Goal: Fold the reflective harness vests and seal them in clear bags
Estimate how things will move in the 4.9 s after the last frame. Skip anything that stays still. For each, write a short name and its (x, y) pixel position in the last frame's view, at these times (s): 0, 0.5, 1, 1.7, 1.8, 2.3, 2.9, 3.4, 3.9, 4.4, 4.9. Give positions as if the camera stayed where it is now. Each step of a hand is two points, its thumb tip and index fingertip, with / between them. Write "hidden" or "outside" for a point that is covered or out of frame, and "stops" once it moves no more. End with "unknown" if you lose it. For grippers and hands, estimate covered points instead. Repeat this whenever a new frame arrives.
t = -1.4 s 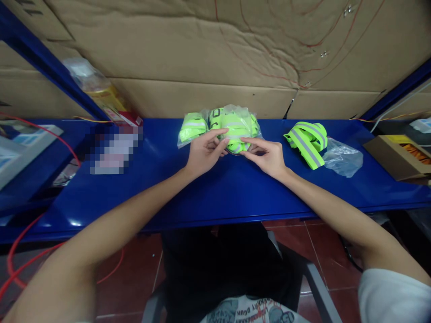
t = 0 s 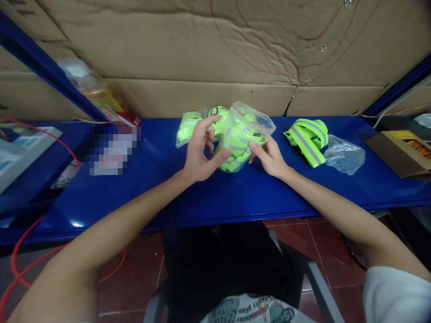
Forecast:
clear zip bag with folded neon vest: (241, 139) (233, 168) (232, 172) (237, 174) (239, 174) (237, 172) (232, 181) (225, 181) (227, 179) (232, 167) (232, 167)
left hand: (231, 154)/(222, 121) (233, 142)/(235, 144) (243, 150)/(232, 153) (240, 146)/(233, 153) (240, 145)/(234, 151) (236, 146)/(230, 148) (240, 151)/(233, 155) (237, 149)/(234, 155) (236, 148)/(233, 151) (229, 135)/(222, 140) (228, 132)/(227, 141)
right hand: (246, 145)/(242, 128) (241, 142)/(244, 156) (241, 147)/(245, 160) (245, 145)/(242, 148) (247, 141)/(243, 147) (247, 146)/(244, 143) (244, 154)/(245, 156) (252, 165)/(252, 165) (252, 161)/(256, 156) (252, 147)/(250, 141) (251, 144)/(253, 146)

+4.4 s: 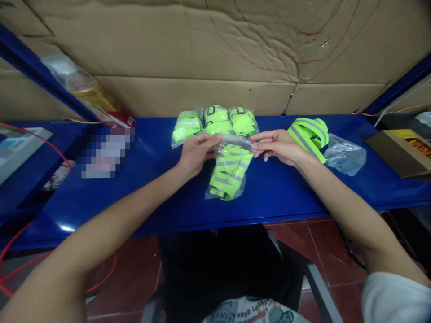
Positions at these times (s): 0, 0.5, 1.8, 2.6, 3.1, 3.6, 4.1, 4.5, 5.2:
clear zip bag with folded neon vest: (230, 169) (229, 169) (223, 175) (224, 178) (225, 181) (226, 182) (227, 186) (230, 186) (230, 189)
left hand: (226, 135)/(219, 141) (225, 132)/(224, 142) (238, 154)/(234, 150) (236, 147)/(233, 154) (239, 154)/(239, 156) (236, 148)/(233, 155) (239, 153)/(235, 160) (238, 151)/(234, 155) (238, 152)/(234, 161)
right hand: (250, 148)/(248, 141) (249, 145)/(251, 147) (246, 153)/(248, 155) (244, 157)/(245, 156) (240, 161)/(244, 161) (238, 158)/(243, 161) (237, 161)/(241, 160) (237, 160)/(241, 159) (234, 162)/(242, 162)

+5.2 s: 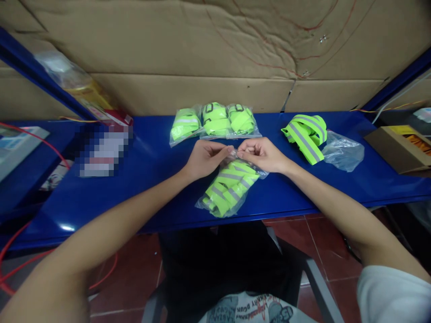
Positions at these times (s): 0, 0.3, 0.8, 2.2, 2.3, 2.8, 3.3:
clear zip bag with folded neon vest: (229, 187) (229, 187) (228, 183) (269, 119) stops
neon reflective harness vest: (306, 136) (306, 136) (306, 136) (299, 137) (303, 137) (327, 126) (244, 155)
left hand: (237, 149)/(233, 158) (239, 153)/(233, 159) (226, 137)/(228, 141) (230, 145)/(225, 141) (230, 146)/(226, 142) (233, 152)/(231, 146) (232, 165)/(238, 145)
right hand: (232, 159)/(241, 159) (233, 155)/(240, 158) (237, 172)/(233, 165) (297, 124)/(301, 124) (300, 126)/(307, 123) (327, 109)/(333, 104) (246, 137)/(253, 136)

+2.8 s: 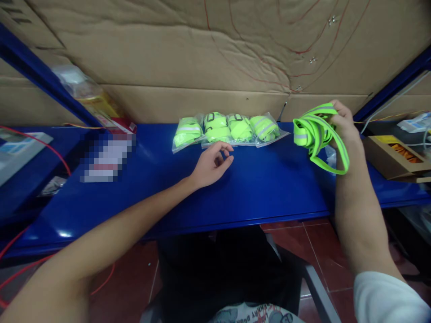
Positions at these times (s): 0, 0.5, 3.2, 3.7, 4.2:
neon reflective harness vest: (319, 135) (244, 161) (257, 187) (249, 204) (243, 194)
left hand: (233, 158)/(231, 153) (232, 170)/(238, 152) unknown
right hand: (319, 120)/(324, 115) (245, 144)/(252, 143) (308, 164)/(284, 150) (247, 168)/(242, 138) (242, 162)/(239, 133)

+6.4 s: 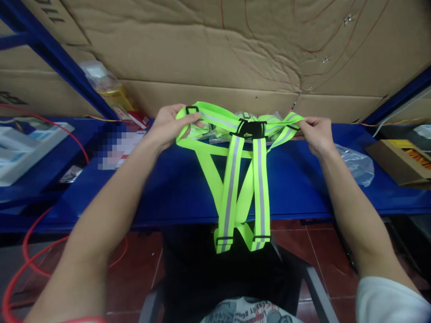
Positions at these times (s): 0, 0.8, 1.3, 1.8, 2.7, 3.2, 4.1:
neon reflective harness vest: (242, 163) (239, 168) (241, 165) (243, 165) (245, 177) (242, 183) (236, 192)
left hand: (204, 116)/(196, 118) (190, 117)/(168, 120) (194, 115)/(177, 115) (180, 91)/(171, 107) (230, 140)/(223, 123) (231, 147)/(242, 141) (242, 173)/(239, 156)
right hand: (291, 121)/(295, 124) (276, 139)/(299, 140) (285, 122)/(303, 121) (293, 117)/(302, 108) (273, 131)/(277, 121) (278, 124)/(267, 124) (249, 168)/(243, 142)

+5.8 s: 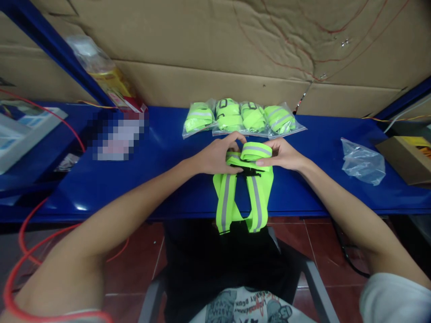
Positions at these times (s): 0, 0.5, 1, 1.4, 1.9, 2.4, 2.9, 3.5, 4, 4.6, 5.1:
left hand: (242, 173)/(246, 146) (247, 163)/(249, 149) (230, 158)/(230, 146) (240, 178)/(231, 162) (243, 169)/(231, 158) (236, 164)/(230, 156) (240, 164)/(229, 153) (235, 154)/(242, 145) (238, 152)/(238, 146) (239, 151)/(236, 144) (237, 160)/(236, 154)
right hand: (255, 169)/(250, 158) (251, 170)/(254, 163) (255, 172)/(256, 163) (253, 173)/(261, 164) (253, 170)/(260, 162) (251, 169)/(256, 159) (252, 158)/(266, 159) (250, 156)/(258, 156) (254, 156)/(259, 157) (252, 153)/(250, 146) (252, 154)/(254, 140)

